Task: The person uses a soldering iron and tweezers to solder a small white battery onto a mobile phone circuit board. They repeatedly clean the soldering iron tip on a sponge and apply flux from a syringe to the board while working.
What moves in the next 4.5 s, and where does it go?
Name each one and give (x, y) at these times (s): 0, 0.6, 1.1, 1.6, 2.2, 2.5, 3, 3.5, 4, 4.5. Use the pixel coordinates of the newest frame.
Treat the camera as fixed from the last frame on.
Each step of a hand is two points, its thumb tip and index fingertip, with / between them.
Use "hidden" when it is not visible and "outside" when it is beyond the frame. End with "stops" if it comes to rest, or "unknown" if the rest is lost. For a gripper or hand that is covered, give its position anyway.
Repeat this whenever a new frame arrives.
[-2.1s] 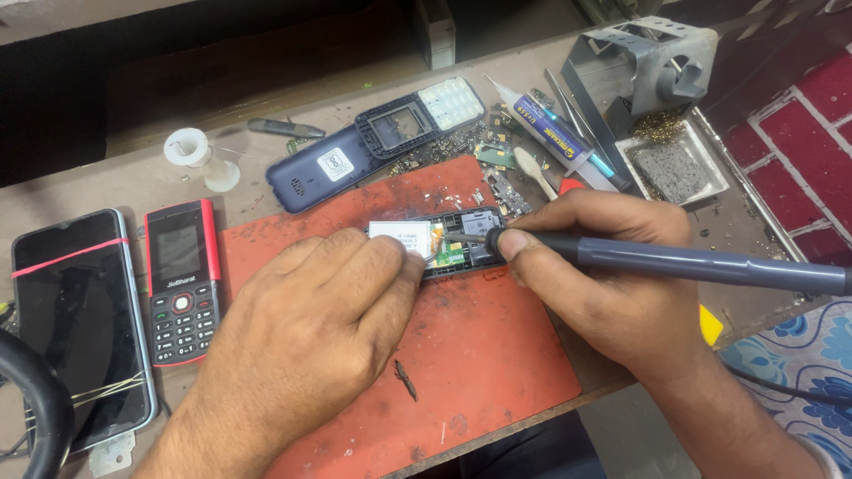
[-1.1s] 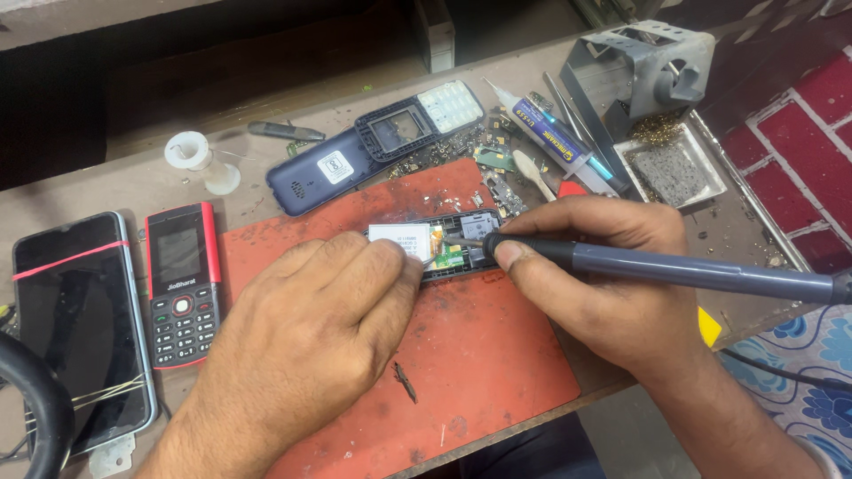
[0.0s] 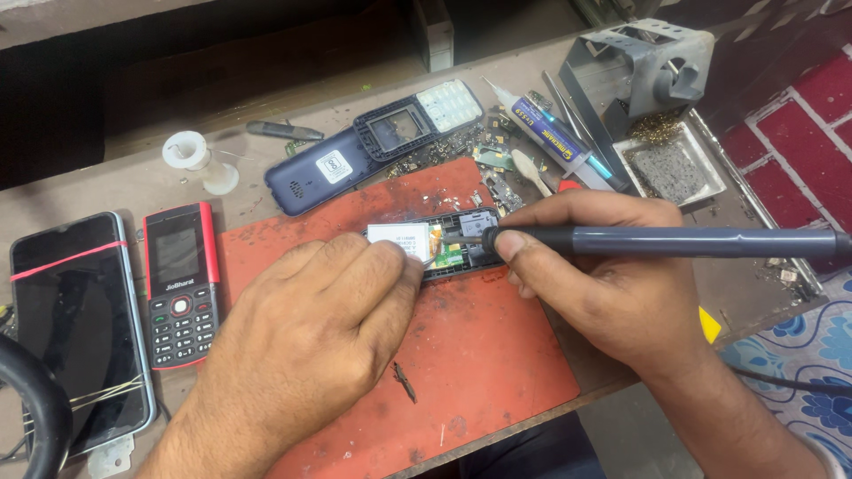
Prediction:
blue-grey soldering iron: (642, 241) (638, 248) (638, 256) (639, 260) (634, 261) (627, 264) (629, 263) (634, 265) (787, 261) hidden
curved metal tweezers: hidden hidden hidden hidden hidden hidden hidden hidden (341, 245) (318, 245)
left hand: (400, 298)/(404, 273) (399, 296)/(402, 272) (396, 296)/(402, 269) (399, 296)/(402, 270) (397, 297)/(404, 272) (400, 285)/(400, 270) (404, 271)/(393, 266) (377, 261)/(390, 236) (338, 247)/(341, 226) (316, 245)/(299, 237)
right hand: (510, 240)/(507, 229) (512, 250)/(506, 230) (511, 255)/(505, 230) (512, 258)/(504, 229) (509, 258)/(501, 231) (503, 261)/(496, 234) (505, 257)/(498, 233) (511, 255)/(507, 230) (709, 187)/(693, 141) outside

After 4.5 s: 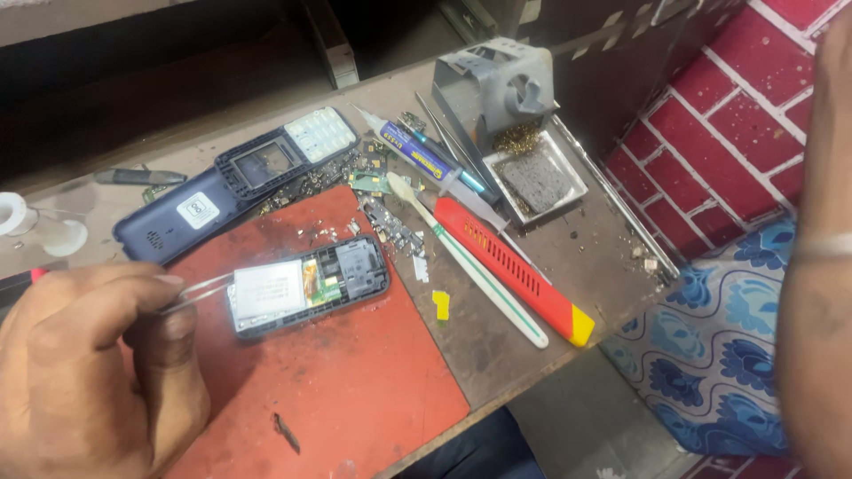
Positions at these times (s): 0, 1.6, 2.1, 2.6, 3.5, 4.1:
curved metal tweezers: (173, 301) hidden hidden hidden outside outside

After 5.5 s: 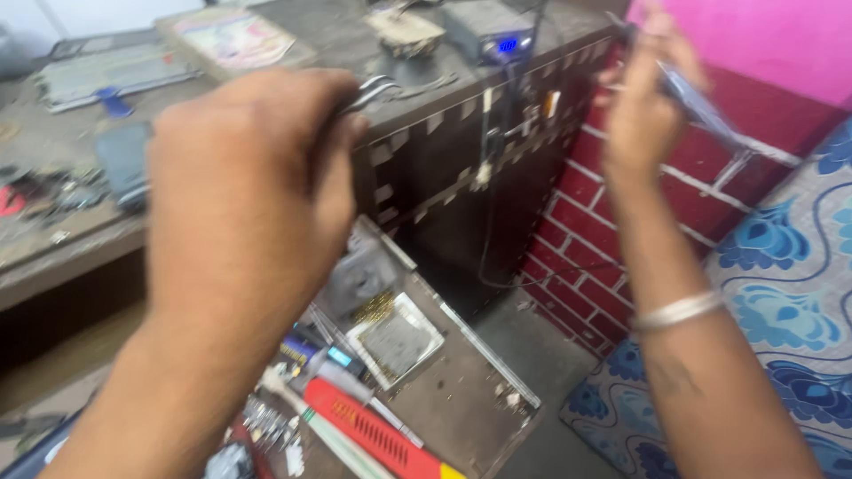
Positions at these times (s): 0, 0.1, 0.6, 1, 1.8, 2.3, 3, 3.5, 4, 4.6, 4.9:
blue-grey soldering iron: (676, 88) (724, 142) (610, 356) (528, 363) (444, 355) (464, 356) (470, 349) (455, 339) (451, 340) (439, 346) (441, 354)
curved metal tweezers: (353, 101) (269, 155) (101, 424) (189, 427) (243, 385) (271, 364) (275, 366) (279, 368) (279, 373) stops
left hand: (353, 119)/(353, 84) (283, 170)/(277, 138) (110, 431)/(98, 403) (206, 436)/(196, 405) (240, 391)/(249, 322) (236, 394)/(249, 323) (241, 392)/(248, 321) (243, 395)/(248, 317) (246, 399)/(248, 318) stops
right hand: (660, 24)/(641, 9) (703, 81)/(662, 72) (585, 327)/(551, 333) (449, 360)/(440, 340) (363, 346)/(370, 331) (380, 338)/(385, 331) (379, 333)/(383, 328) (375, 339)/(373, 332) (372, 336)/(373, 324) (363, 340)/(363, 330) (365, 348)/(366, 336)

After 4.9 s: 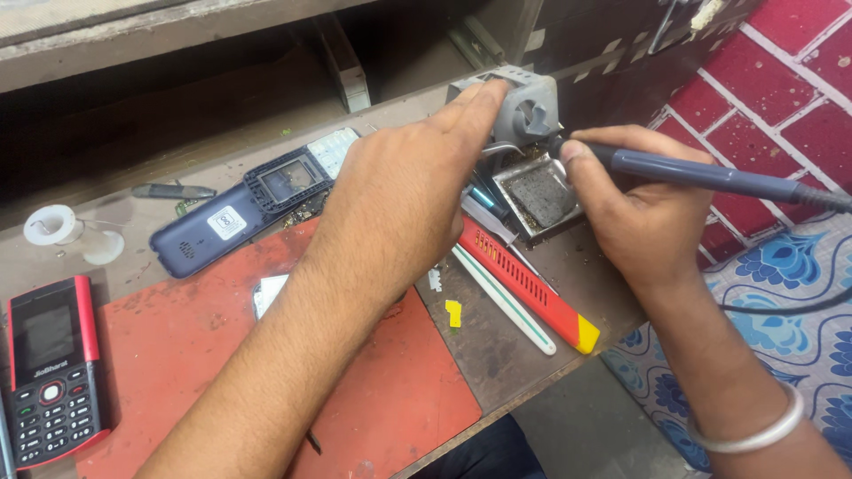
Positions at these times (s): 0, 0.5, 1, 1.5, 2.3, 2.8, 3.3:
blue-grey soldering iron: (659, 168) (646, 170) (641, 177) (650, 175) (655, 164) (705, 163) (660, 163)
left hand: (441, 174)/(488, 76) (438, 179)/(487, 76) (438, 191)/(488, 77) (438, 183)/(488, 75) (435, 191)/(485, 76) stops
right hand: (569, 152)/(568, 143) (561, 150)/(564, 137) (561, 152)/(564, 144) (562, 152)/(563, 143) (562, 149)/(558, 145) (605, 135)/(597, 149) (571, 141)/(566, 139)

